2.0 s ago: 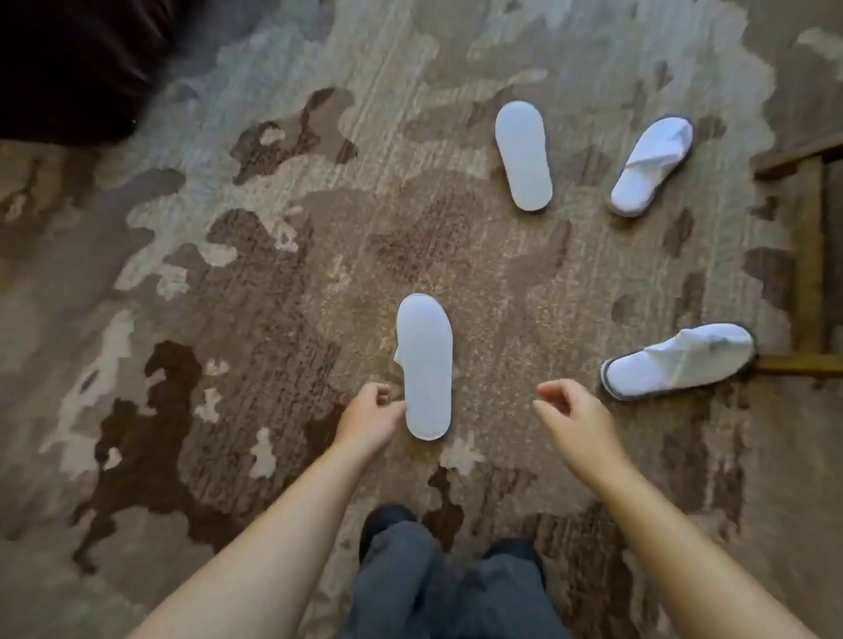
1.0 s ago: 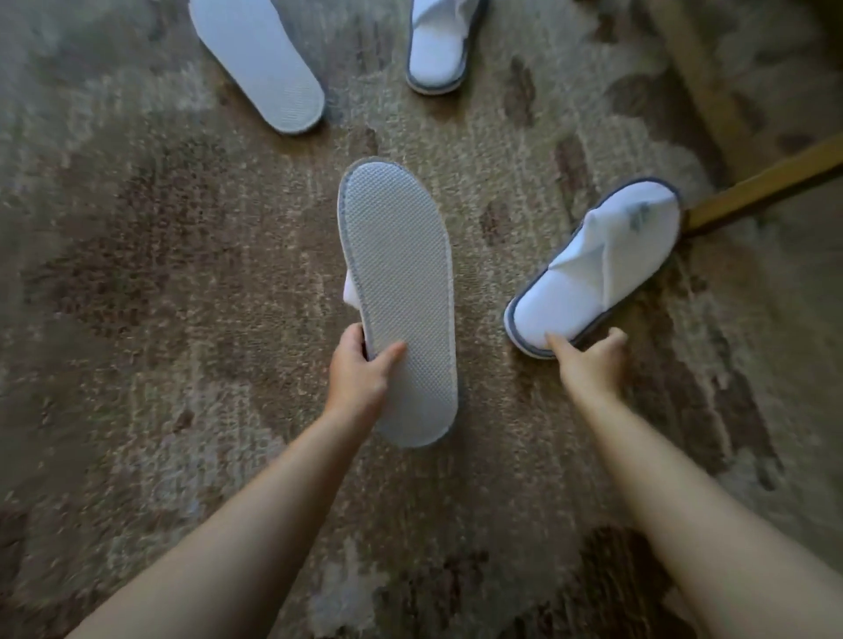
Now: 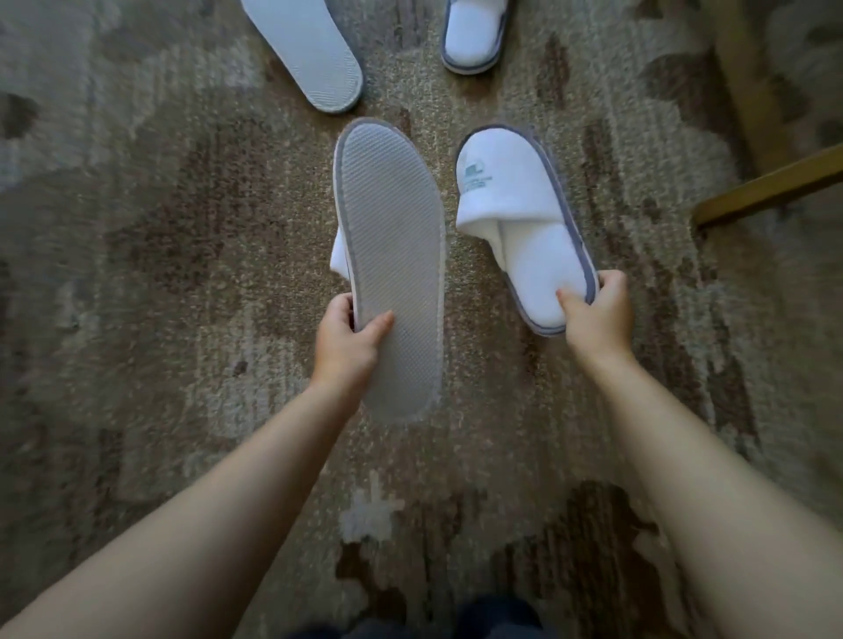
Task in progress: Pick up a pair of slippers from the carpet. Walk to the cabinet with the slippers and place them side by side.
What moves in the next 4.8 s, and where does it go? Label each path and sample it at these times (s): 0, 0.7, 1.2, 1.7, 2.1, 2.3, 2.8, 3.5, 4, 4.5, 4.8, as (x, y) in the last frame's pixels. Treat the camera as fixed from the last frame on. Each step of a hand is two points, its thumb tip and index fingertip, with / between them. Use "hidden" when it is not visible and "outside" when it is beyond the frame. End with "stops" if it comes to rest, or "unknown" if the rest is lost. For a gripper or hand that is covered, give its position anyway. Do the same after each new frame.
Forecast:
white slipper with gray trim: (524, 229) hidden hidden hidden hidden hidden hidden hidden hidden hidden outside

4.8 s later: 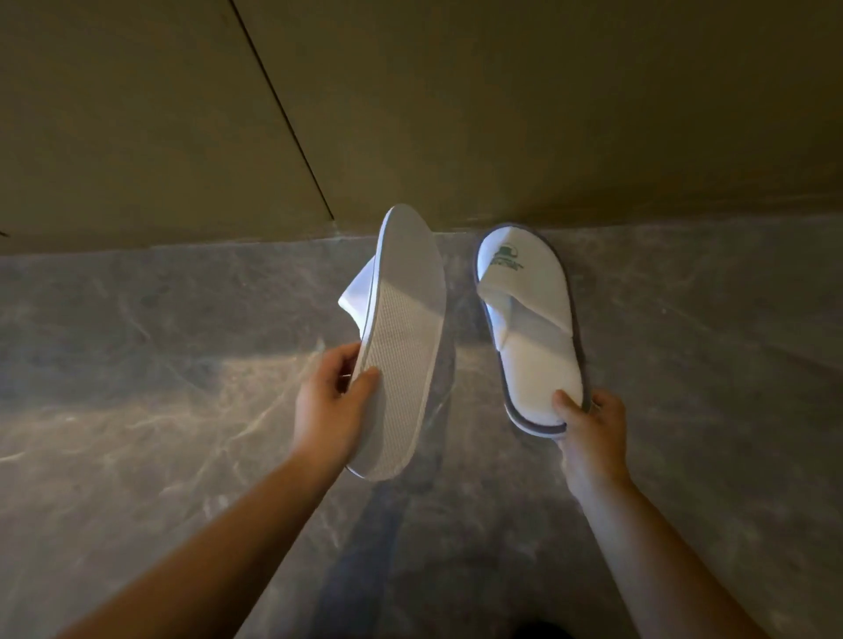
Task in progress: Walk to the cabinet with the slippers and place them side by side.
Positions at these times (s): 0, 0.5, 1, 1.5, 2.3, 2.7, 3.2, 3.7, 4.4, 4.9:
white slipper with gray trim: (398, 341) (482, 310) (482, 328) (334, 342) (306, 332) (295, 335) stops
white slipper with gray trim: (529, 329) (563, 323) (563, 323) (563, 323) (563, 323) (563, 323) (560, 317) (417, 327) (402, 326) (396, 327)
left hand: (371, 369)/(376, 345) (455, 363)/(465, 333) (455, 354)/(419, 289) (316, 352)/(296, 336) (343, 401)/(295, 346) (337, 397)/(285, 343) (337, 407)/(313, 355) (329, 413)/(310, 357) (328, 424)/(310, 364) (328, 423)/(309, 364)
right hand: (547, 394)/(558, 390) (531, 357)/(558, 339) (506, 324)/(513, 309) (412, 371)/(423, 346) (398, 414)/(422, 358) (420, 401)/(439, 355) (490, 383)/(557, 355) (390, 419)/(441, 362) (360, 417)/(421, 368) (362, 421)/(420, 367)

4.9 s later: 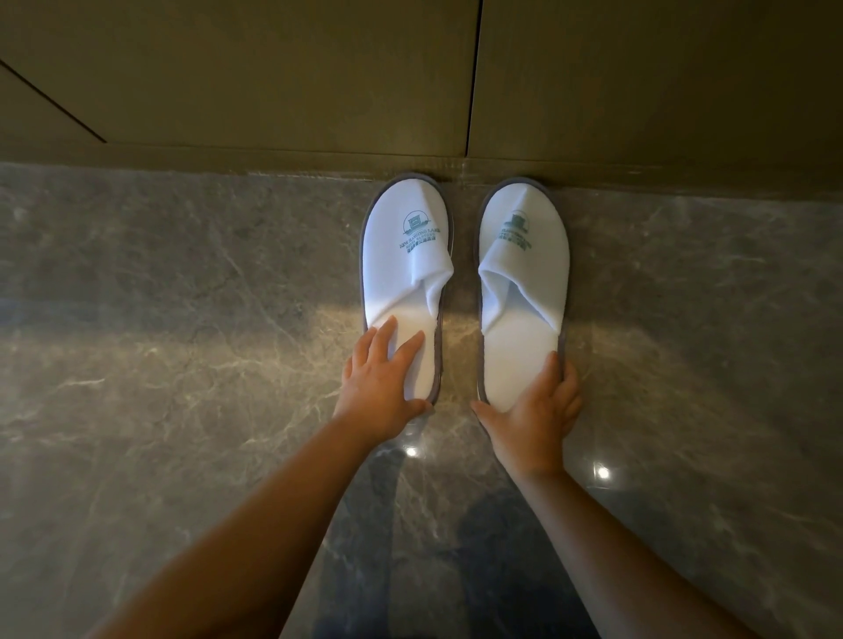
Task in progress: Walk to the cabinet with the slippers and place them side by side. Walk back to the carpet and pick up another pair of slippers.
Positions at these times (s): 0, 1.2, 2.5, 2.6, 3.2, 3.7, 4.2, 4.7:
white slipper with gray trim: (523, 295) (494, 265) stops

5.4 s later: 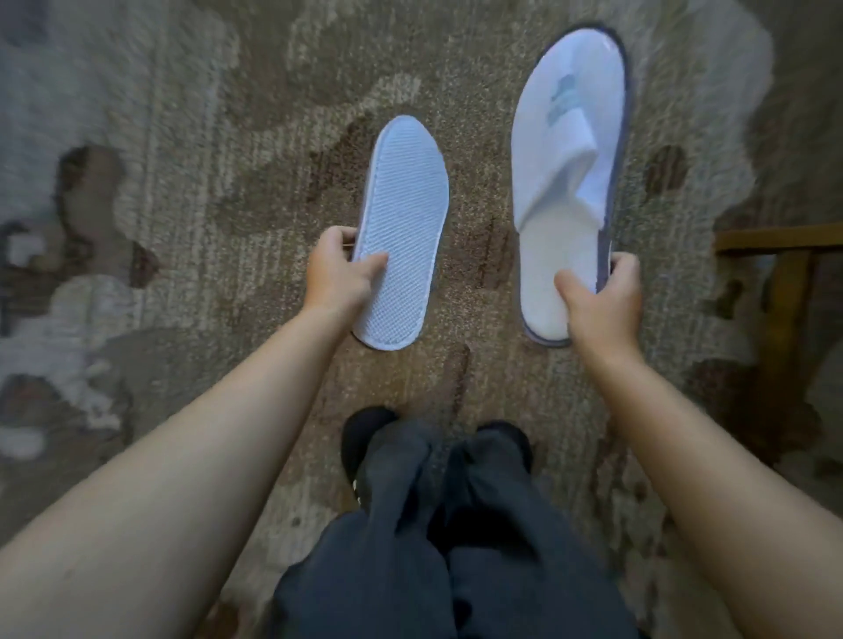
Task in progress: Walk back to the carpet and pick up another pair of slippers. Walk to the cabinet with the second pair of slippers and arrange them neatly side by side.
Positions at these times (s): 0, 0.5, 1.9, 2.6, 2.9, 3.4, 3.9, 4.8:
white slipper with gray trim: (400, 232) hidden hidden hidden hidden hidden outside outside
white slipper with gray trim: (569, 187) hidden hidden hidden hidden hidden outside outside

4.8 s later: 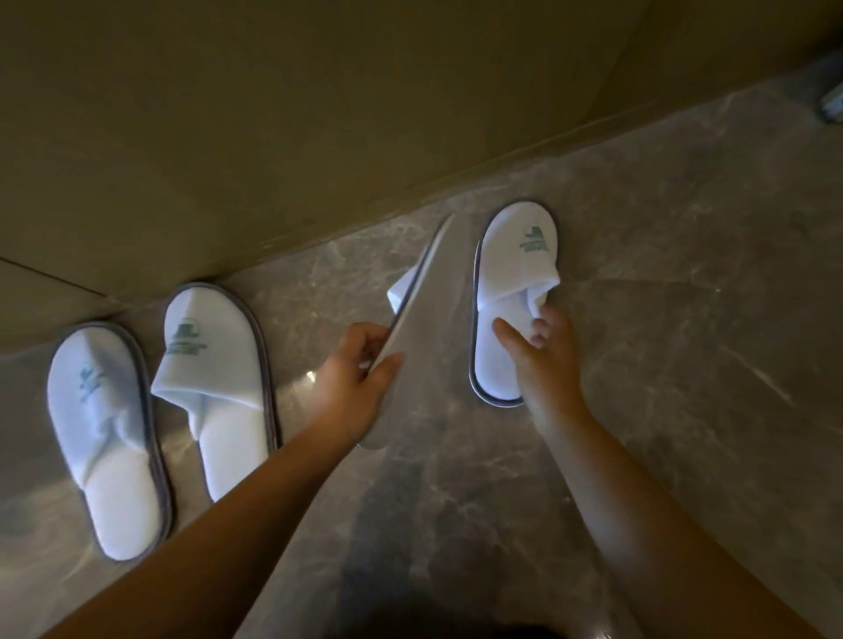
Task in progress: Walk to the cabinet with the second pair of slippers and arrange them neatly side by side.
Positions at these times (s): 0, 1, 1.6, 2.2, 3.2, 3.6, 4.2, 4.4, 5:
white slipper with gray trim: (419, 327) (399, 341) (411, 317) (485, 293) (499, 291) stops
white slipper with gray trim: (514, 302) (514, 302) (514, 302) (514, 302) (438, 267) (345, 348) stops
left hand: (399, 351)/(395, 338) (356, 392)/(326, 352) (365, 422)/(335, 358) (388, 413)/(366, 351) (449, 337)/(420, 319) (356, 405)/(328, 379) (279, 457)/(244, 406) (285, 463)/(248, 409) (285, 460)/(249, 407)
right hand: (490, 321)/(522, 308) (394, 332)/(410, 307) (374, 406)/(413, 335) (468, 361)/(495, 315) (477, 357)/(483, 362) (388, 403)/(400, 405) (323, 433)/(366, 354) (330, 433)/(362, 357) (329, 431)/(361, 359)

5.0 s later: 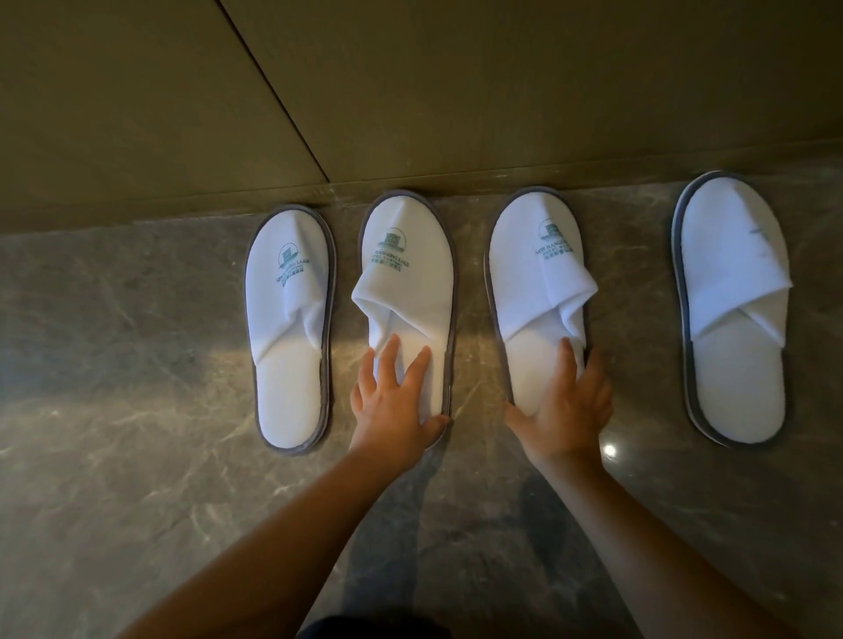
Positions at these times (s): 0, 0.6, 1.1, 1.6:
white slipper with gray trim: (734, 308) (734, 308) (709, 310) (652, 305)
left hand: (445, 412)/(423, 344) (570, 373)/(551, 295) (592, 391)/(581, 312) (586, 398)/(576, 317)
right hand: (497, 400)/(560, 335) (616, 343)/(668, 309) (662, 372)/(762, 332) (630, 397)/(709, 334)

